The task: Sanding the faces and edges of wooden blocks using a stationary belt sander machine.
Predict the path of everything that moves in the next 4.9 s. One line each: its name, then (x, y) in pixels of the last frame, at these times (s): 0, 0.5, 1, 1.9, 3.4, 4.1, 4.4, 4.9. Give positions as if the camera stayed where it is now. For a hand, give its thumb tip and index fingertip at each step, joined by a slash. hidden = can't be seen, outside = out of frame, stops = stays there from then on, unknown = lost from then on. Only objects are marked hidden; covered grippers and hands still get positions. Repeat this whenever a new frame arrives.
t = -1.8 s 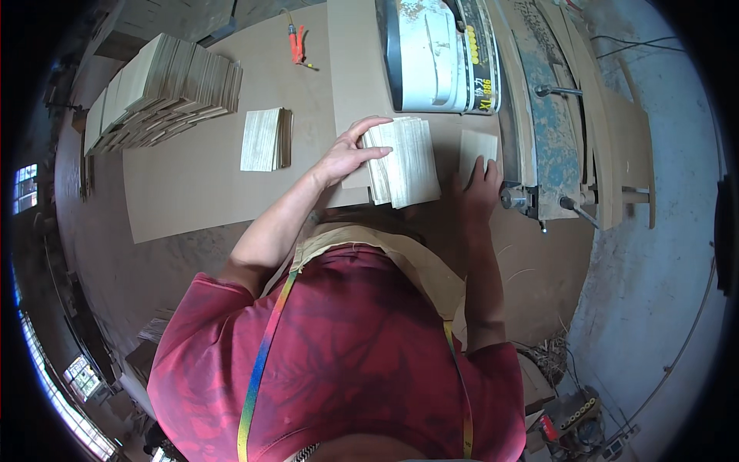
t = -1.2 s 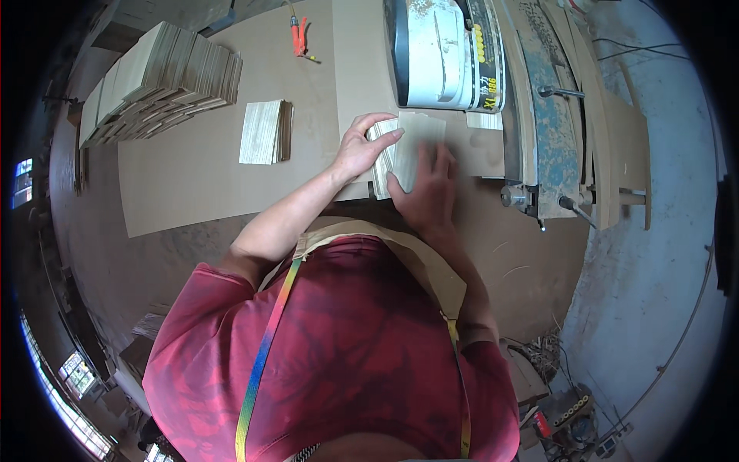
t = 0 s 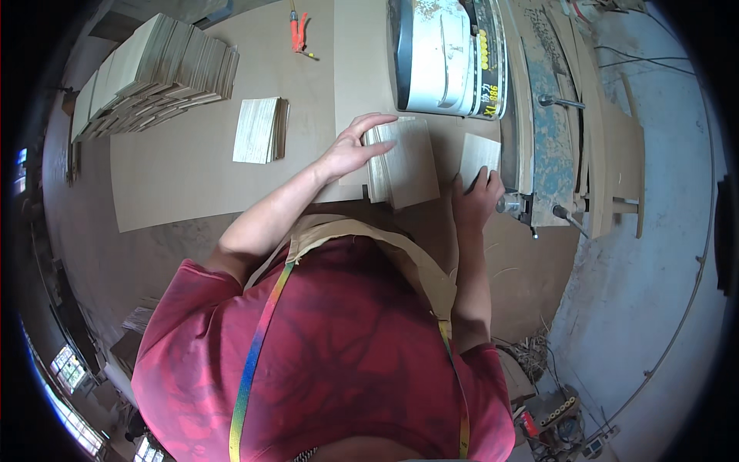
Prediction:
thin wooden board: (480, 159) (481, 133) hidden hidden hidden hidden hidden hidden
thin wooden board: hidden hidden hidden hidden (417, 152) (480, 134) (485, 121) hidden
thin wooden board: hidden hidden hidden hidden hidden hidden (440, 153) (482, 134)
left hand: (392, 146)/(392, 127) (395, 138)/(390, 122) (403, 135)/(399, 124) (405, 144)/(402, 124) (384, 132)/(395, 111) (389, 136)/(386, 113) (396, 138)/(392, 114) (385, 142)/(389, 117)
right hand: (459, 182)/(483, 170) (467, 142)/(482, 131) (425, 179)/(452, 155) (423, 188)/(452, 166) (404, 178)/(428, 150) (461, 133)/(478, 122) (421, 178)/(445, 156) (464, 132)/(480, 120)

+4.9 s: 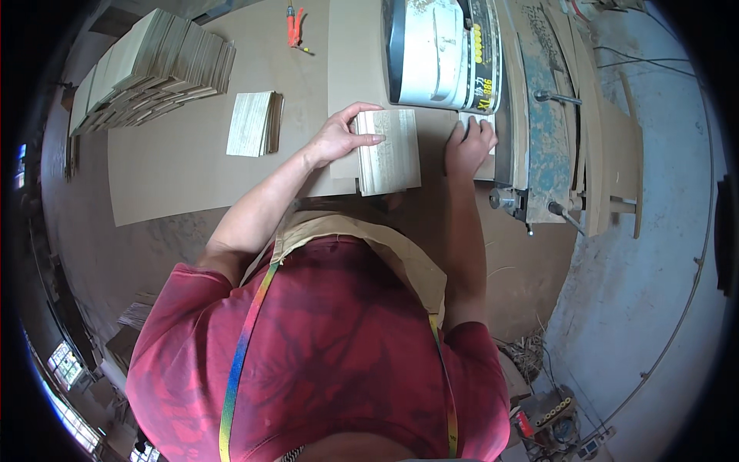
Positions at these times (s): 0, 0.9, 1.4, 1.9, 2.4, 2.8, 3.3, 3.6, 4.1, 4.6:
thin wooden board: hidden (437, 154) (476, 128) hidden hidden hidden hidden hidden hidden hidden
thin wooden board: hidden hidden hidden (473, 155) (479, 123) hidden hidden hidden hidden hidden
thin wooden board: hidden hidden hidden hidden (409, 137) (477, 153) (480, 123) hidden hidden hidden
thin wooden board: hidden hidden hidden hidden hidden hidden (412, 142) (477, 151) (480, 146) (482, 143)
right hand: (458, 127)/(474, 115) (420, 177)/(441, 157) (458, 127)/(474, 117) (453, 179)/(475, 163) (399, 163)/(419, 140) (459, 171)/(475, 158) (391, 169)/(417, 143) (459, 171)/(478, 155) (465, 154)/(476, 143) (466, 145)/(479, 134)

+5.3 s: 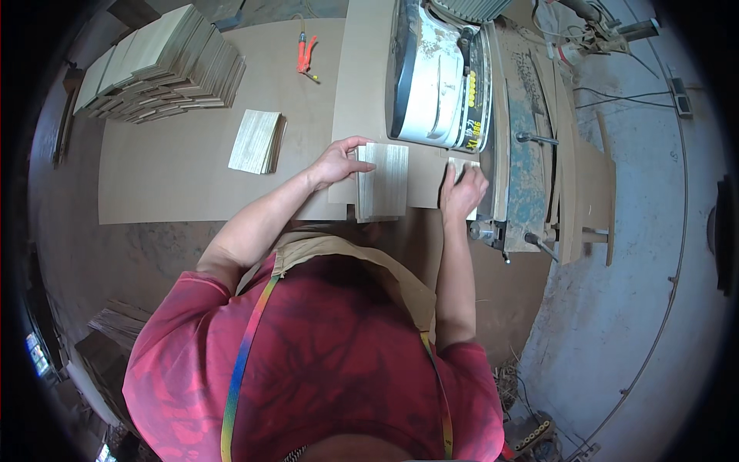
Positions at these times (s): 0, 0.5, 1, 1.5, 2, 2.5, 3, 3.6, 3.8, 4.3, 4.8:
thin wooden board: (464, 181) (461, 166) hidden hidden hidden hidden hidden hidden hidden hidden hidden
thin wooden board: hidden hidden (447, 187) (465, 165) hidden hidden hidden hidden hidden hidden hidden
thin wooden board: hidden hidden hidden hidden (462, 184) (468, 159) hidden hidden hidden hidden hidden
thin wooden board: hidden hidden hidden hidden hidden (396, 174) (465, 170) hidden hidden hidden hidden
thin wooden board: hidden hidden hidden hidden hidden hidden hidden (433, 192) (462, 182) stops
left hand: (370, 168)/(375, 149) (371, 165)/(373, 147) (373, 161)/(373, 144) (375, 161)/(374, 147) (370, 165)/(374, 156) (376, 162)/(375, 151) (367, 161)/(365, 153) (369, 163)/(364, 155) (364, 166)/(361, 154) (368, 160)/(365, 146) (371, 161)/(366, 146)
right hand: (451, 174)/(466, 166) (441, 166)/(453, 157) (425, 205)/(448, 192) (433, 165)/(451, 154) (442, 203)/(463, 192) (377, 198)/(401, 176) (448, 171)/(465, 160) (414, 215)/(435, 199) (443, 191)/(461, 182) (450, 177)/(465, 169) (449, 179)/(466, 171)

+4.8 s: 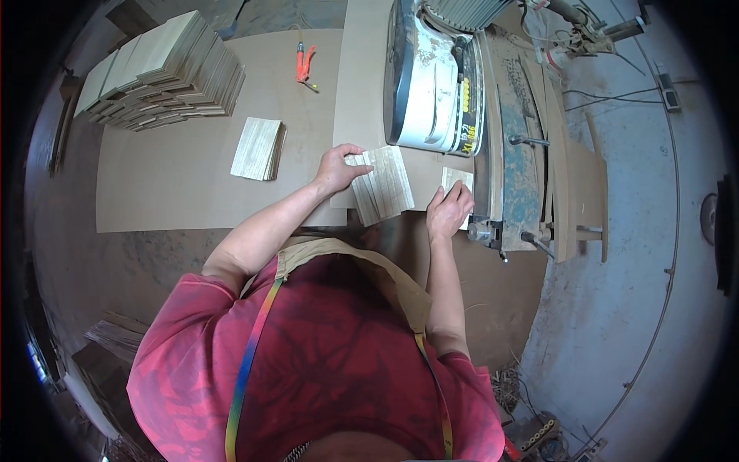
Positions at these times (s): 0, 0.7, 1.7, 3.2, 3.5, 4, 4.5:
stack of thin wooden boards: (381, 184) (382, 182) (375, 185) (379, 189) (376, 188) (367, 190) (369, 188)
thin wooden board: (457, 188) (460, 171) hidden hidden hidden hidden hidden
thin wooden board: hidden hidden hidden (429, 192) (457, 176) hidden hidden
thin wooden board: hidden hidden hidden hidden hidden (400, 190) (457, 175)
right hand: (443, 187)/(459, 178) (436, 173)/(454, 165) (413, 173)/(430, 164) (415, 211)/(432, 200) (442, 182)/(452, 174) (394, 210)/(410, 193) (439, 178)/(453, 170)

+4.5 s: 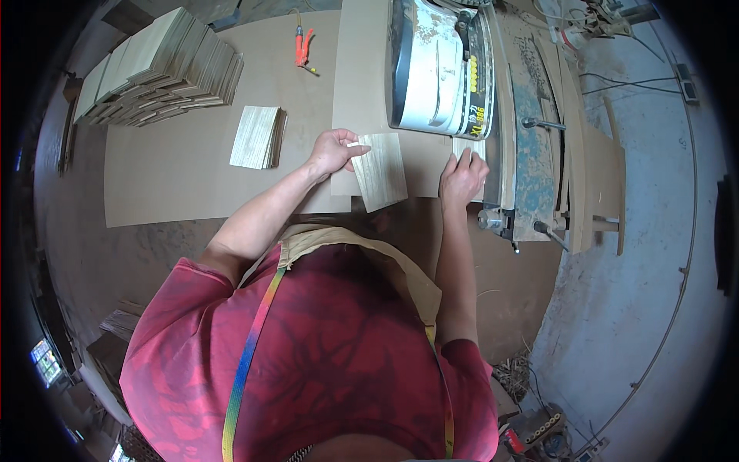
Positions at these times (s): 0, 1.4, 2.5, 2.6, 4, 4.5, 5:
stack of thin wooden boards: (256, 137) (256, 137) (256, 137) (256, 137) (293, 144) (302, 145) (364, 158)
left hand: (366, 149)/(362, 148) (386, 169)/(389, 166) (262, 132)/(251, 133) (266, 131)/(252, 132) (313, 147)/(310, 148) (321, 143)/(320, 129) (373, 145)/(375, 122)
right hand: (450, 160)/(465, 151) (391, 209)/(412, 185) (386, 190)/(389, 179) (371, 185)/(373, 174) (326, 159)/(333, 159) (347, 153)/(351, 146) (394, 162)/(395, 157)

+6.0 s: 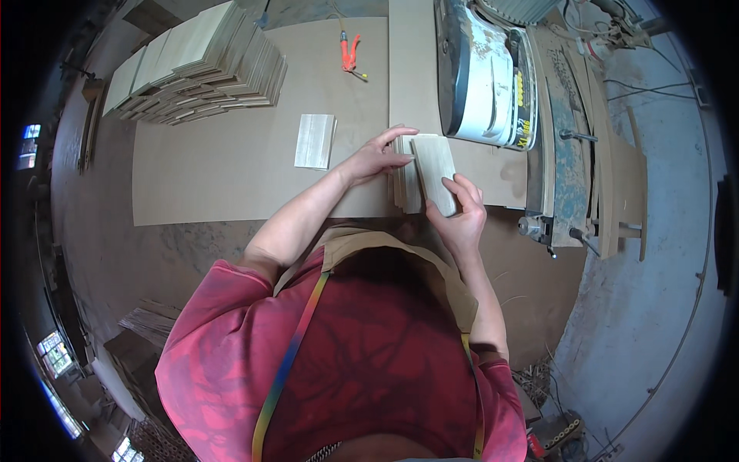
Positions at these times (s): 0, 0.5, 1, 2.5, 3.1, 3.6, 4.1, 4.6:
thin wooden board: (436, 172) (451, 173) (499, 166) hidden hidden hidden hidden hidden
thin wooden board: hidden hidden hidden (450, 189) (486, 176) hidden hidden hidden
thin wooden board: hidden hidden hidden hidden hidden (428, 167) (487, 166) hidden
left hand: (407, 156)/(416, 136) (393, 158)/(399, 131) (404, 158)/(404, 136) (412, 159)/(410, 146) (388, 163)/(390, 145) (406, 163)/(400, 146) (394, 162)/(392, 147) (403, 156)/(397, 137)
right hand: (431, 202)/(445, 179) (439, 203)/(453, 184) (484, 170)/(495, 163) (426, 211)/(454, 189) (467, 195)/(485, 185) (413, 191)/(439, 170) (470, 183)/(488, 171) (421, 197)/(455, 177)

